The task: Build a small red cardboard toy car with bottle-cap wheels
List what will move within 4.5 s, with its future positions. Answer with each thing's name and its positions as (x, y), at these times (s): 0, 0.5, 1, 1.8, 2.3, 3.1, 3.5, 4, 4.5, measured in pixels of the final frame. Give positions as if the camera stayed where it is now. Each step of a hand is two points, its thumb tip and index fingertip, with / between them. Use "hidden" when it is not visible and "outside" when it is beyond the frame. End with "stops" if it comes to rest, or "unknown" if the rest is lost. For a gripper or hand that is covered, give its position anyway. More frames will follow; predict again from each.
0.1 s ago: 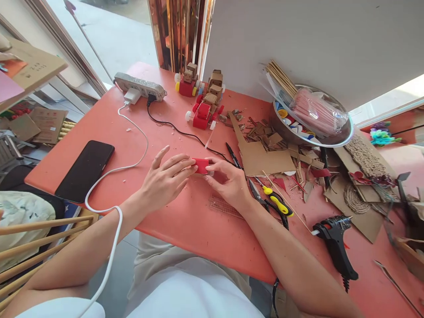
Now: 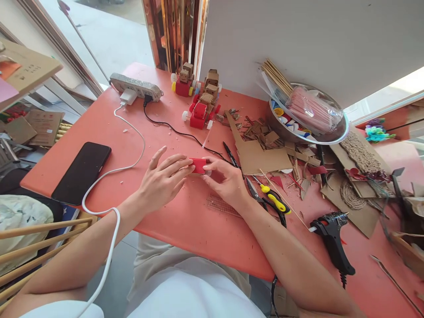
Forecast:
right hand: (199, 175)/(200, 174) (195, 176)/(193, 161) (197, 176)/(189, 165) (195, 173)/(194, 169) (195, 172)/(194, 168) (194, 172)/(191, 167) (196, 171)/(191, 168) (198, 172)/(192, 165) (203, 170)/(195, 171)

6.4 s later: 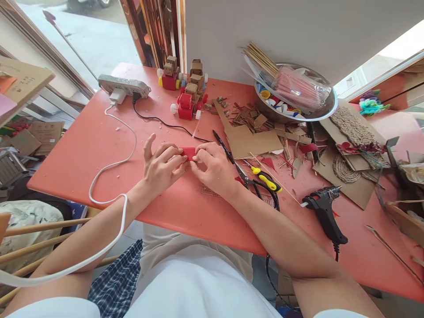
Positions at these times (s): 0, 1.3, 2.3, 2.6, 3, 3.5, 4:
left hand: (182, 157)/(186, 162) (176, 162)/(184, 158) (175, 162)/(183, 157) (178, 156)/(181, 150) (183, 162)/(184, 151) (198, 154)/(195, 147) (195, 163)/(187, 146)
right hand: (191, 159)/(190, 165) (184, 168)/(182, 150) (183, 169)/(177, 149) (190, 160)/(189, 135) (190, 159)/(189, 136) (190, 158)/(191, 146) (192, 159)/(188, 148)

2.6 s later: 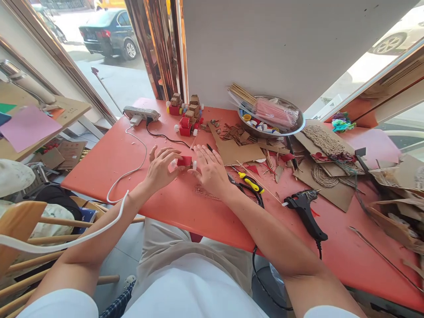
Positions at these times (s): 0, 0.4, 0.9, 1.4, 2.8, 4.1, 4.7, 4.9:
small red cardboard car body with two white cap wheels: (184, 163) (183, 162) (186, 158) (186, 161) (189, 159) (194, 149) (179, 148) (184, 157)
black-handled scissors: (244, 187) (244, 187) (244, 187) (244, 187) (244, 187) (235, 191) (243, 205) (255, 199)
left hand: (179, 164)/(182, 160) (183, 169)/(185, 161) (193, 158)/(192, 155) (192, 168)/(187, 156) (190, 167)/(191, 154) (192, 147)/(198, 134) (168, 142)/(183, 142) (172, 153)/(186, 152)
right hand: (188, 167)/(189, 148) (188, 167)/(188, 149) (187, 164)/(189, 155) (191, 166)/(187, 157) (195, 160)/(193, 155) (253, 206)/(246, 203) (242, 217)/(240, 214) (238, 208)/(240, 206)

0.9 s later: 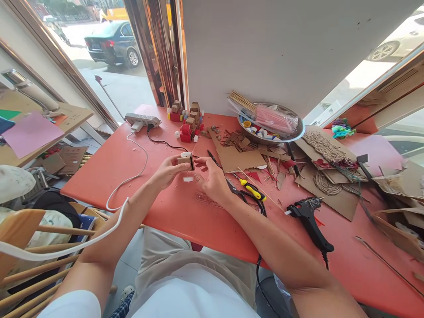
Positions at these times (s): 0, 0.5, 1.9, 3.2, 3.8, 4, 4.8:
small red cardboard car body with two white cap wheels: (186, 165) (187, 168) (190, 167) (194, 157) (180, 155) (185, 164) (197, 165)
black-handled scissors: (246, 194) (246, 194) (246, 194) (237, 198) (245, 214) (256, 207) (236, 189)
left hand: (193, 165)/(192, 162) (192, 175)/(187, 163) (190, 175)/(191, 161) (192, 154)/(198, 141) (168, 150)/(183, 149) (172, 161)/(186, 159) (195, 172)/(202, 167)
right hand: (188, 171)/(189, 162) (191, 173)/(188, 164) (196, 168)/(194, 162) (254, 215)/(248, 211) (244, 228)/(241, 223) (239, 217)/(241, 215) (232, 191)/(239, 193)

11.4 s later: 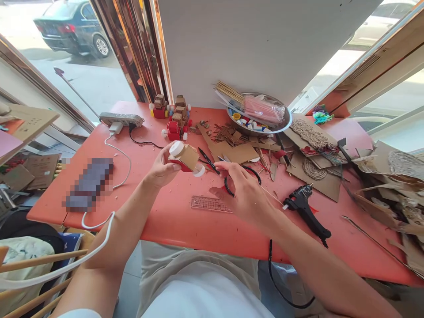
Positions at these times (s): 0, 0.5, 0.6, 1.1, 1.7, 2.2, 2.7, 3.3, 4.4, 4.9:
small red cardboard car body with two white cap wheels: (185, 157) (192, 162) (188, 166) (181, 169) stops
black-handled scissors: (241, 176) (241, 176) (241, 176) (241, 176) (241, 176) (241, 176) (234, 173) (238, 156) (243, 157) (243, 157)
left hand: (181, 166)/(183, 148) (190, 173)/(186, 156) (185, 173)/(185, 158) (182, 175)/(178, 169) (182, 178)/(178, 175) (181, 176)/(180, 171) (179, 172)/(181, 169) (178, 170)/(180, 169) stops
right hand: (209, 183)/(209, 166) (191, 168)/(185, 156) (190, 169)/(182, 159) (183, 171)/(177, 172) (209, 182)/(198, 171) (248, 182)/(244, 176) (239, 182)/(235, 173) (242, 162)/(236, 159) (314, 175)/(311, 177) (298, 214)/(301, 209)

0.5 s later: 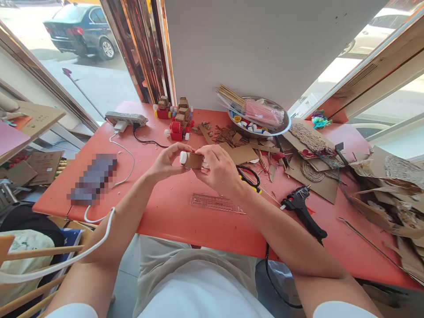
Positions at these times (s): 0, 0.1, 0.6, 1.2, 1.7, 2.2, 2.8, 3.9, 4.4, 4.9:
small red cardboard car body with two white cap wheels: (193, 161) (190, 165) (182, 168) stops
black-handled scissors: (246, 176) (246, 176) (246, 176) (246, 176) (246, 176) (234, 172) (238, 157) (243, 158) stops
black hot glue gun: (302, 208) (302, 208) (302, 208) (302, 208) (302, 208) (302, 208) (302, 208) (302, 208) (304, 206) (258, 185)
left hand: (191, 171)/(188, 155) (186, 171)/(187, 157) (183, 173)/(180, 167) (183, 176)/(180, 174) (183, 174)/(182, 169) (181, 170)/(182, 168) stops
right hand: (192, 167)/(186, 155) (191, 168)/(184, 158) (184, 170)/(178, 171) (209, 181)/(199, 171) (247, 182)/(243, 177) (239, 182)/(235, 174) (242, 163)/(237, 160) (312, 177)/(309, 180) (296, 215)/(299, 211) unknown

